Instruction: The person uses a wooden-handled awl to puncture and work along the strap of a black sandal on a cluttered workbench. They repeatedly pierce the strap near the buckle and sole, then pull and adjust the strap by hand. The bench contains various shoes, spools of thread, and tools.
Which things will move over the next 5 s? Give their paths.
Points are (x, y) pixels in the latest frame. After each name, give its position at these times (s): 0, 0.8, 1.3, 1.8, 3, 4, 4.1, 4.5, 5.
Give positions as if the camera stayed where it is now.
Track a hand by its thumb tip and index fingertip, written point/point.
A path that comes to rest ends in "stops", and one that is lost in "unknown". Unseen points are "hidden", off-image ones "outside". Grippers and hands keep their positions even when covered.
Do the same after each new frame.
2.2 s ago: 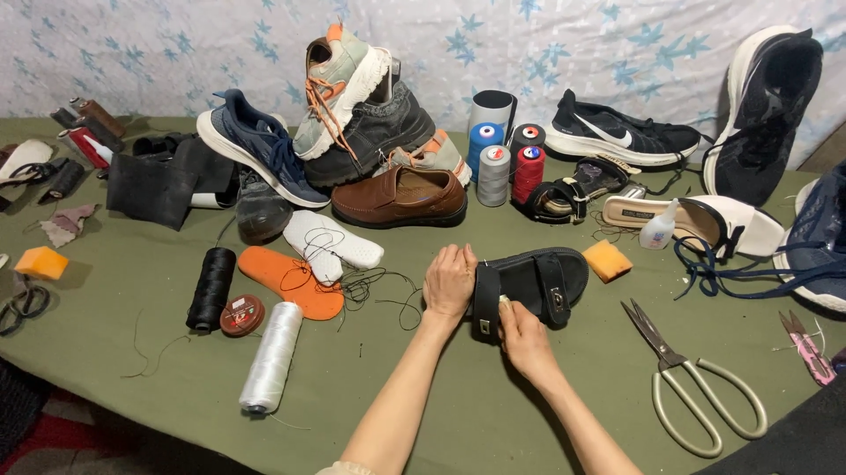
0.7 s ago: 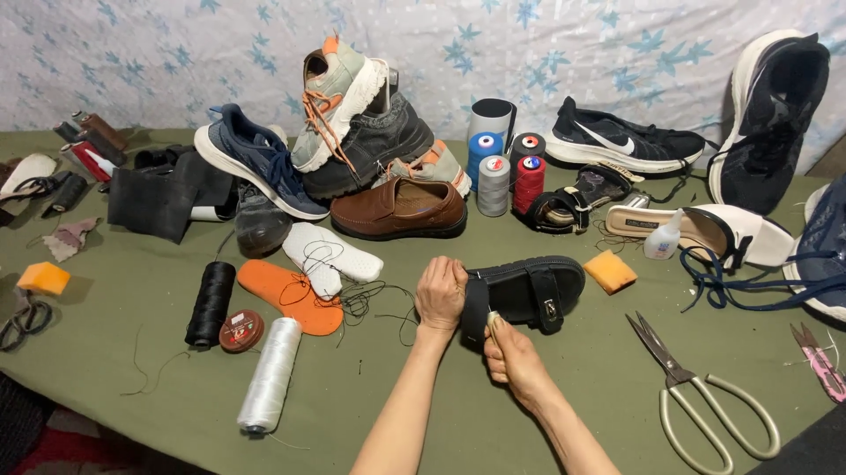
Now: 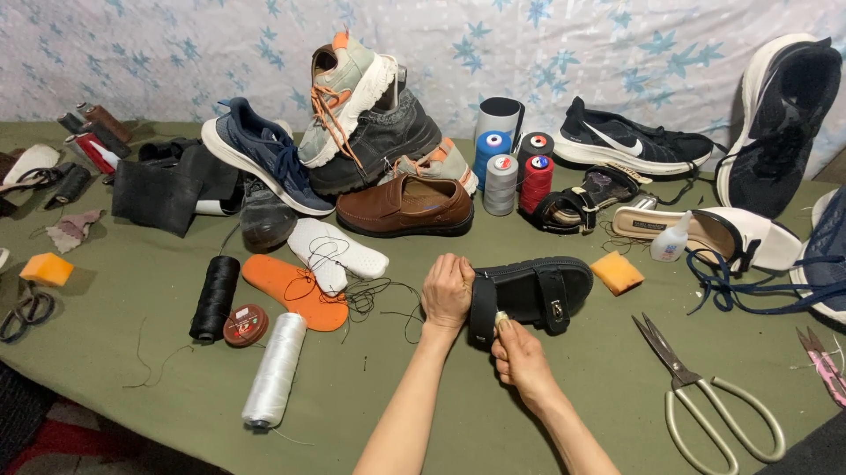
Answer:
right hand: (501, 321)/(498, 337) (507, 330)/(516, 325) (508, 330)/(513, 331) (506, 322)/(511, 346) (507, 322)/(515, 345) (512, 321)/(499, 335) (510, 321)/(502, 341) (510, 319)/(496, 338) (506, 326)/(510, 347)

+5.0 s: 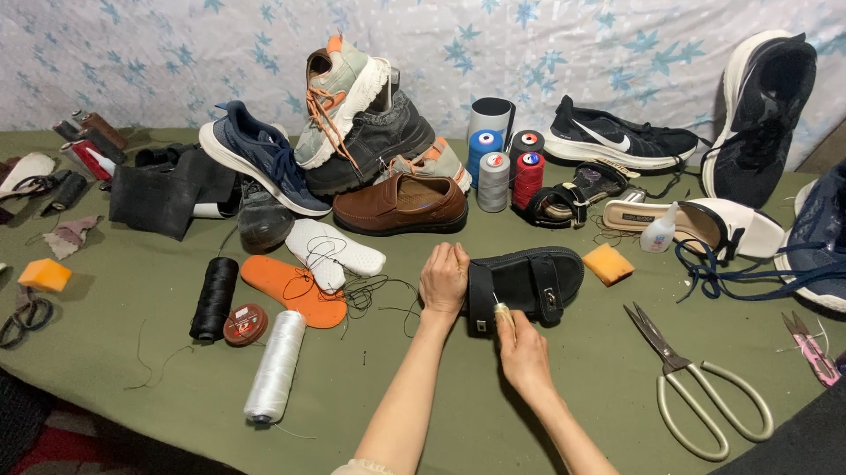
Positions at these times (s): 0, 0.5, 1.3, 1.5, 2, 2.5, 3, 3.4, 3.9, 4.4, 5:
black two-strap sandal: (513, 284) (511, 284) (505, 272) (506, 273) (501, 274) (515, 296) (510, 299) (508, 304) (508, 304) (512, 294) (511, 289)
wooden-handled awl: (504, 318) (505, 317) (528, 337) (523, 338) (515, 348) (532, 344) (533, 342) (529, 344) (530, 346) (526, 344) (526, 376)
black stitching thread: hidden hidden hidden hidden hidden (399, 281) (401, 279) (438, 267) (402, 306) stops
left hand: (458, 246)/(456, 260) (457, 245)/(456, 259) (459, 237)/(451, 264) (454, 240)/(457, 256) (436, 248)/(448, 255) (458, 266)/(461, 271) (450, 255)/(458, 248) (415, 260)/(437, 242) (510, 325)/(483, 268) (493, 295)/(470, 267) (486, 290)/(478, 266)
right hand: (501, 315)/(506, 336) (502, 321)/(512, 329) (525, 329)/(511, 343) (518, 340)/(508, 349) (507, 356)/(506, 355) (528, 348)/(525, 365) (530, 342)/(520, 356) (528, 343)/(518, 357) (528, 343)/(520, 357) (524, 339)/(514, 354) (523, 356)/(510, 382)

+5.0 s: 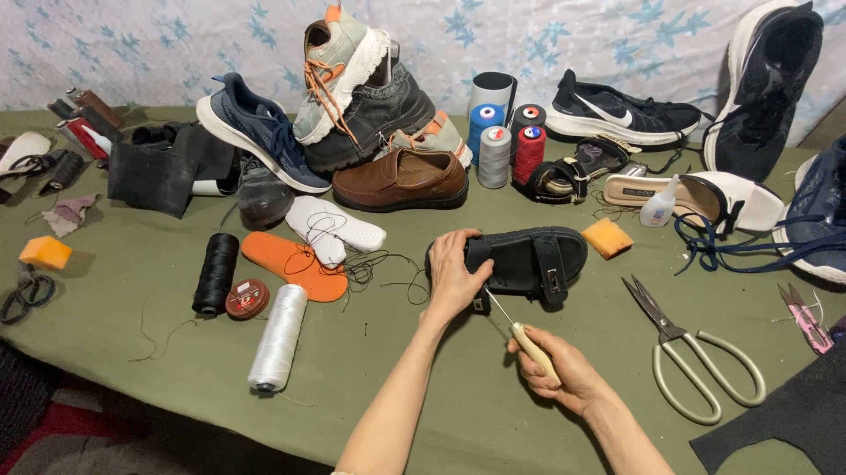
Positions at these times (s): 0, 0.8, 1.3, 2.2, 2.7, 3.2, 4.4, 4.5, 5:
wooden-handled awl: (526, 342) (608, 298) stops
left hand: (487, 263)/(479, 239) (486, 268)/(468, 230) (487, 269)/(466, 235) (487, 267)/(469, 236) (485, 268)/(468, 240) (487, 275)/(470, 250) (478, 260)/(474, 243) (478, 244)/(476, 236) (472, 249)/(483, 241)
right hand: (523, 326)/(510, 351) (495, 278)/(503, 264) (505, 281)/(515, 273) (501, 280)/(503, 282) (514, 269)/(503, 274) (504, 280)/(495, 283) (517, 299)/(508, 303) (521, 295)/(510, 297) (518, 292)/(509, 317)

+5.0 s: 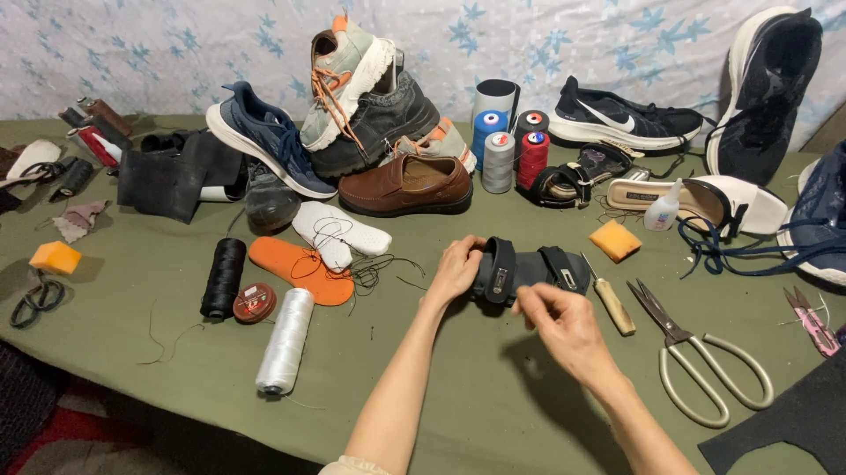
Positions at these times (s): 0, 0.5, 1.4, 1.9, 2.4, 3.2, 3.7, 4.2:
black two-strap sandal: (516, 273) (505, 272) (522, 315) (520, 295) (512, 288) (522, 284) stops
black stitching thread: (408, 270) (408, 270) (408, 270) (408, 270) (408, 270) (408, 270) (489, 250) (486, 251)
left hand: (475, 251)/(486, 243) (448, 258)/(439, 254) (440, 305)/(453, 282) (445, 303)/(450, 280) (455, 309)/(447, 280) (486, 273)/(492, 256) (490, 276)/(491, 266) (481, 271)/(483, 258)
right hand: (522, 292)/(514, 316) (510, 256)/(516, 264) (513, 356)/(494, 336) (529, 333)/(524, 331) (511, 295)/(514, 266) stops

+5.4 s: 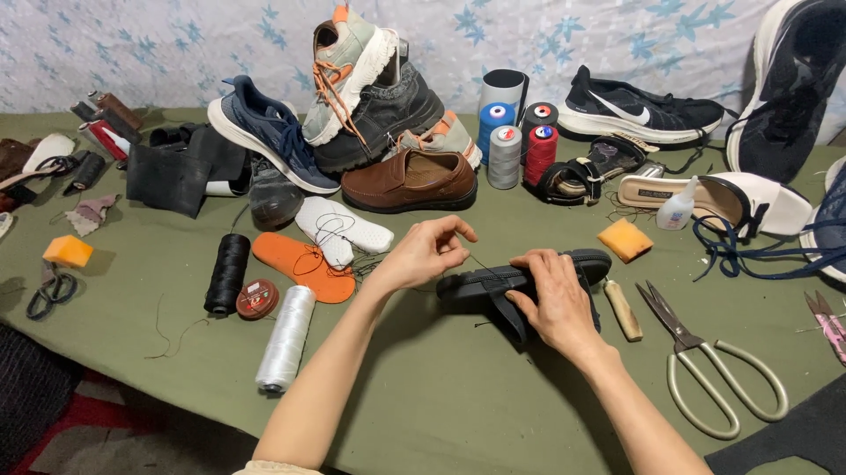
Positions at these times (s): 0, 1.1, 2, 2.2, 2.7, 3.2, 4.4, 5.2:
black stitching thread: (475, 259) (401, 249) (468, 264) (474, 266) (479, 265) (490, 259) (453, 238) (455, 234)
left hand: (462, 256)/(472, 243) (320, 222)/(329, 212) (457, 269)/(461, 255) (468, 275)/(471, 266) (476, 272)/(473, 268) (484, 252)/(490, 246) (423, 117)/(413, 91) (487, 283)/(495, 266)

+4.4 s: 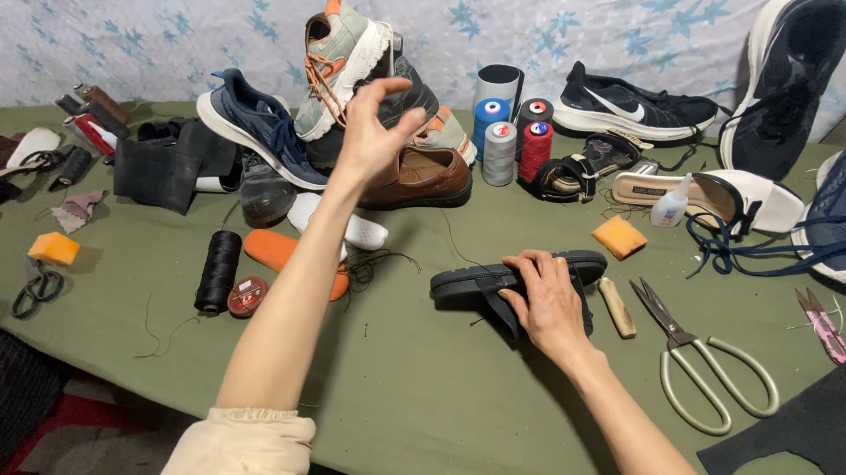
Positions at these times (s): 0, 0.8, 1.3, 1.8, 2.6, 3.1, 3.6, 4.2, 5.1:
black two-strap sandal: (517, 286) (520, 286) (526, 284) (536, 291) (511, 299) (504, 302) (505, 303) (506, 303) (515, 304)
wooden-handled awl: (615, 303) (615, 303) (615, 303) (617, 298) (521, 291) (508, 287) hidden hidden hidden
left hand: (420, 112)/(410, 85) (484, 281)/(492, 263) (506, 302)/(498, 263) (510, 308)/(499, 268) (510, 307)/(498, 272) (507, 312)/(499, 274) (508, 312)/(497, 274) (508, 310)/(494, 280) (510, 308)/(487, 290)
right hand: (503, 290)/(508, 262) (504, 296)/(508, 266) (513, 290)/(510, 255) (614, 315)/(636, 309) (530, 297)/(548, 305) (519, 280)/(532, 292) (507, 266)/(523, 290) (499, 277)/(522, 289) (488, 298)/(509, 288)

